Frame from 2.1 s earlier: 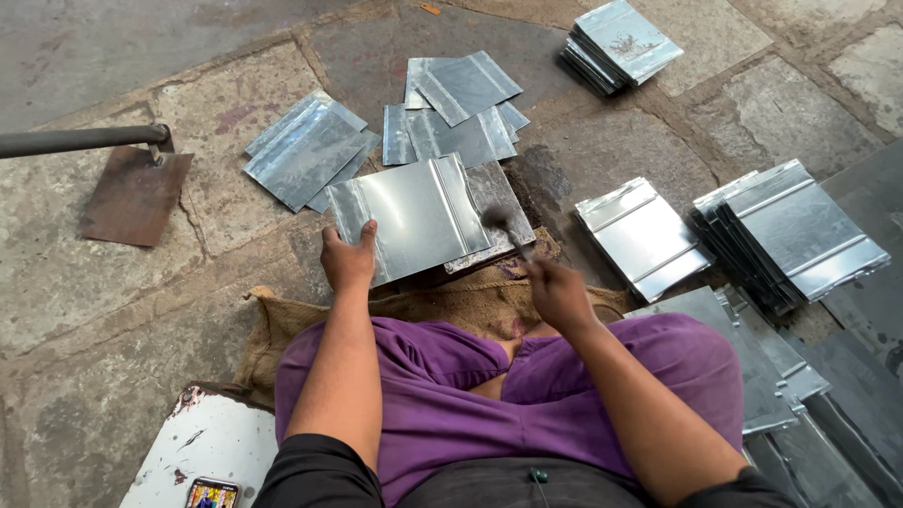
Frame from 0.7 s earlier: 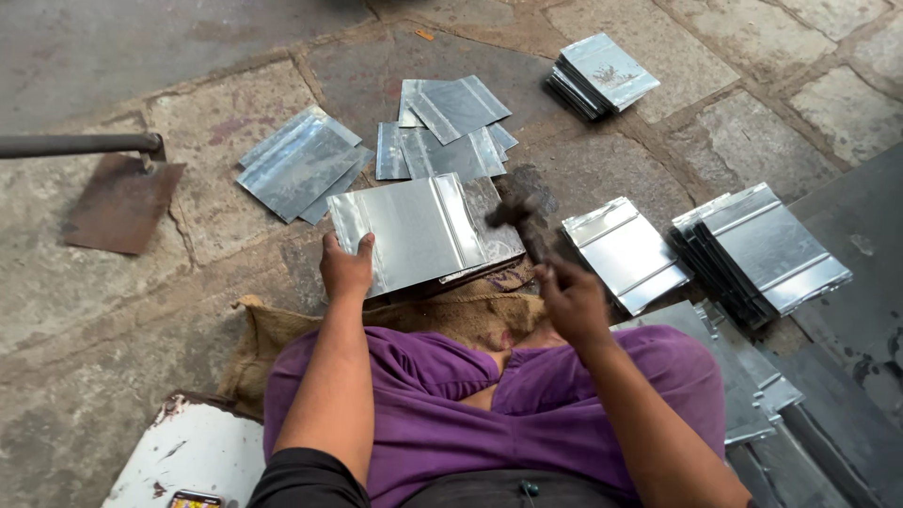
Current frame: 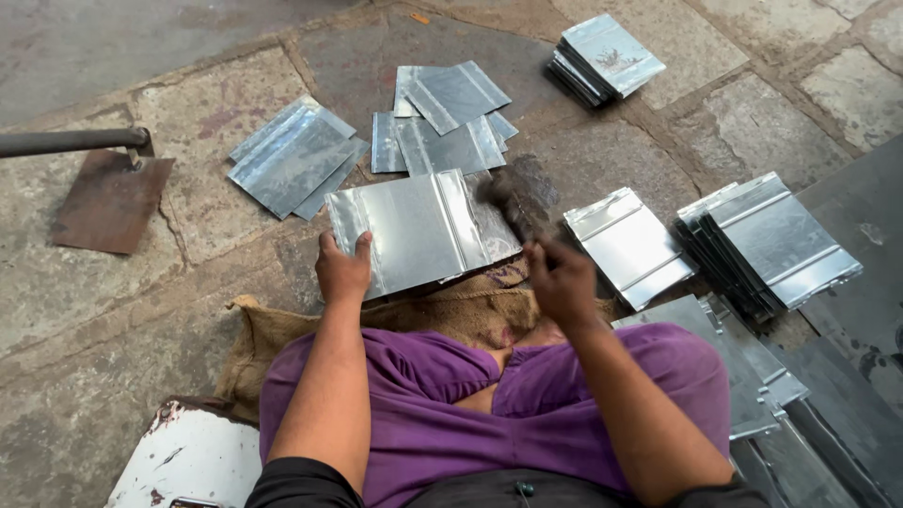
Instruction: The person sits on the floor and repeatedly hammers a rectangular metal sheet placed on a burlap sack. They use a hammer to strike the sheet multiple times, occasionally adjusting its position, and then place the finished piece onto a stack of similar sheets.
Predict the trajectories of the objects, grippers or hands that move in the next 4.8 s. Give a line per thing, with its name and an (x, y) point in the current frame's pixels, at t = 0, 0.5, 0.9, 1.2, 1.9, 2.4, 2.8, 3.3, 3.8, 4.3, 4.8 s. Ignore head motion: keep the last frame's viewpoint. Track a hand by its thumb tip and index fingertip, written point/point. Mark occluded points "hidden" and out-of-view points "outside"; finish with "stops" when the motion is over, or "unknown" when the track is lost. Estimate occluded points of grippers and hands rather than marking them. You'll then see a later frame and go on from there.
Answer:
ribbed rectangular metal sheet: (408, 233) (411, 232) (411, 234) (411, 242) (413, 244) stops
dark ball-peen hammer: (516, 213) (499, 240) (679, 185) (519, 229) (840, 250) (588, 155) (522, 231) (699, 273) (751, 165) (556, 160) (510, 201)
right hand: (532, 251)/(527, 246) (531, 264)/(526, 262) (632, 258)/(615, 239) (528, 268)/(533, 264) (805, 237)/(788, 210) (591, 214)/(583, 196) (535, 262)/(531, 252) (622, 262)/(598, 254) (682, 252)/(670, 207) (566, 216)/(554, 216) (525, 235)/(522, 234)

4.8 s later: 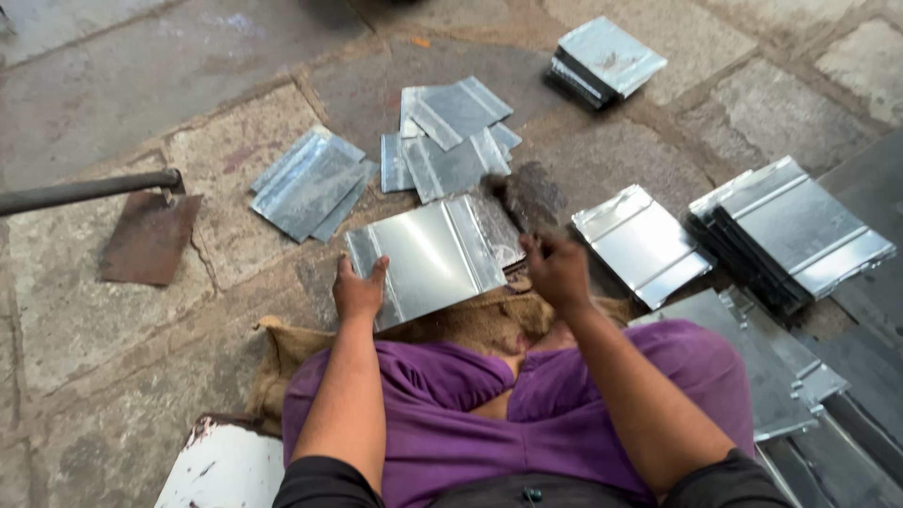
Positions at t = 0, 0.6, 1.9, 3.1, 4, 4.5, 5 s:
dark ball-peen hammer: (509, 206) (507, 205) (533, 186) (524, 217) (518, 239) (530, 215) (510, 242)
right hand: (526, 238)/(525, 238) (520, 234)/(525, 230) (540, 237)/(533, 233) (540, 256)/(537, 254) (534, 273)/(536, 269) (542, 257)/(540, 249) (534, 266)/(534, 265)

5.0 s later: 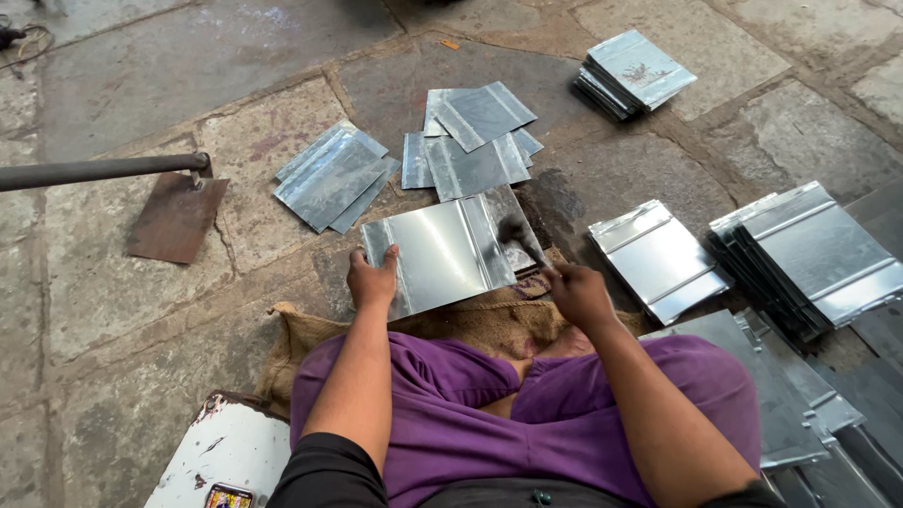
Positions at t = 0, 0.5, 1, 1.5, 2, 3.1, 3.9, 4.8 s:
ribbed rectangular metal sheet: (439, 255) (436, 255) (439, 257) (440, 261) (434, 217) (418, 245) stops
dark ball-peen hammer: (528, 243) (537, 223) (527, 202) (527, 215) (566, 204) (583, 219) (524, 249) (511, 254)
left hand: (398, 248)/(366, 255) (395, 249)/(364, 253) (398, 249)/(365, 252) (398, 249)/(368, 253) (383, 238)/(379, 233) (373, 249)/(361, 253) stops
right hand: (551, 268)/(550, 267) (548, 253)/(552, 251) (538, 240)/(539, 244) (541, 252)/(541, 252) (569, 243)/(570, 256) (576, 262)/(595, 249) (539, 275)/(547, 251) (529, 272)/(534, 254)

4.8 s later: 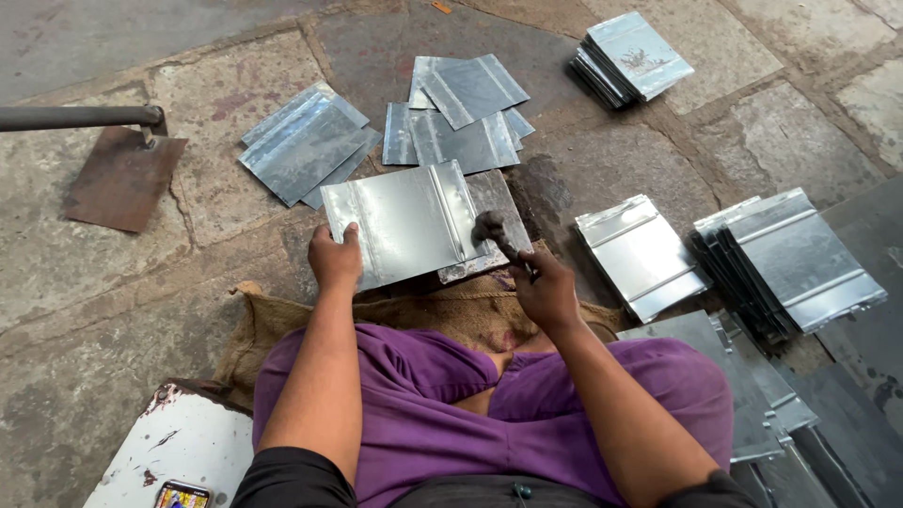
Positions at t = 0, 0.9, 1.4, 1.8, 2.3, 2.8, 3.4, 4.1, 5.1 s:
ribbed rectangular metal sheet: (404, 226) (405, 230) (405, 230) (413, 231) (412, 231) (413, 233) (417, 233) stops
dark ball-peen hammer: (501, 241) (554, 208) (551, 207) (582, 182) (557, 198) (558, 190) (589, 196) (507, 227) (506, 223)
left hand: (354, 226)/(341, 229) (353, 227)/(342, 232) (354, 226)/(343, 231) (362, 227)/(346, 231) (361, 228)/(347, 233) (362, 230)/(347, 231) (367, 226)/(350, 228) stops
right hand: (518, 261)/(525, 243) (545, 245)/(560, 219) (542, 247)/(553, 221) (569, 231)/(588, 202) (551, 239)/(569, 211) (553, 236)/(573, 204) (569, 235)/(577, 213) (522, 247)/(525, 229) (522, 241)/(527, 225)

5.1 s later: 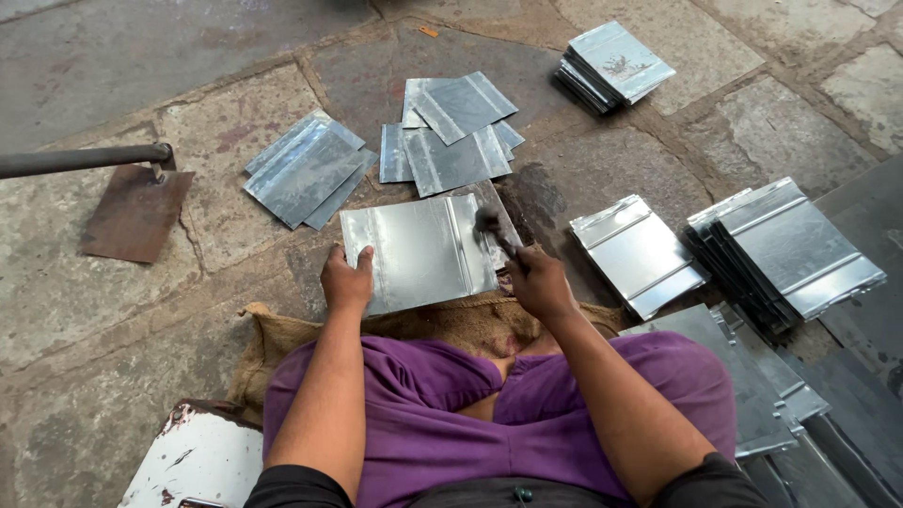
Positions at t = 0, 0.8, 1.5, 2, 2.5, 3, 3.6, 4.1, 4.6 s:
ribbed rectangular metal sheet: (419, 254) (421, 258) (420, 263) (415, 257) (407, 252) (408, 248) (410, 246) (404, 236) (405, 238)
dark ball-peen hammer: (498, 236) (547, 199) (496, 215) (503, 199) (510, 219) (503, 244) (516, 251) (528, 248) (685, 285)
right hand: (515, 252)/(519, 236) (538, 235)/(537, 225) (506, 240)/(510, 227) (510, 232)/(514, 215) (515, 249)/(517, 234) (518, 264)/(521, 251) (524, 280)/(528, 268) (538, 278)/(542, 267) (596, 277)/(598, 262)

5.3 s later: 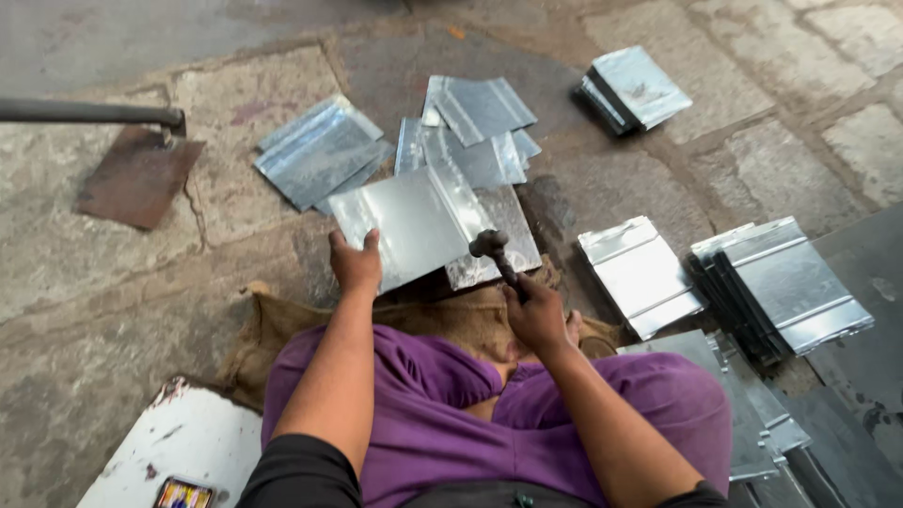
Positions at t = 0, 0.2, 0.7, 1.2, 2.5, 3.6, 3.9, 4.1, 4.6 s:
ribbed rectangular metal sheet: (412, 226) (414, 227) (414, 224) (417, 224) (421, 227) (425, 228) stops
dark ball-peen hammer: (501, 260) (574, 202) (540, 216) (500, 249) (530, 220) (578, 207) (815, 305) (505, 251) (574, 243)
left hand: (376, 229)/(346, 226) (375, 232)/(350, 230) (375, 227)/(350, 226) (380, 229)/(354, 229) (378, 227)/(357, 224) (380, 227)/(361, 227) stops
right hand: (506, 283)/(513, 270) (570, 250)/(575, 230) (542, 258)/(547, 258) (510, 283)/(518, 267) (535, 263)/(539, 247) (576, 262)/(577, 246) (647, 280)/(659, 251) (519, 281)/(523, 270) (559, 279)/(553, 270)

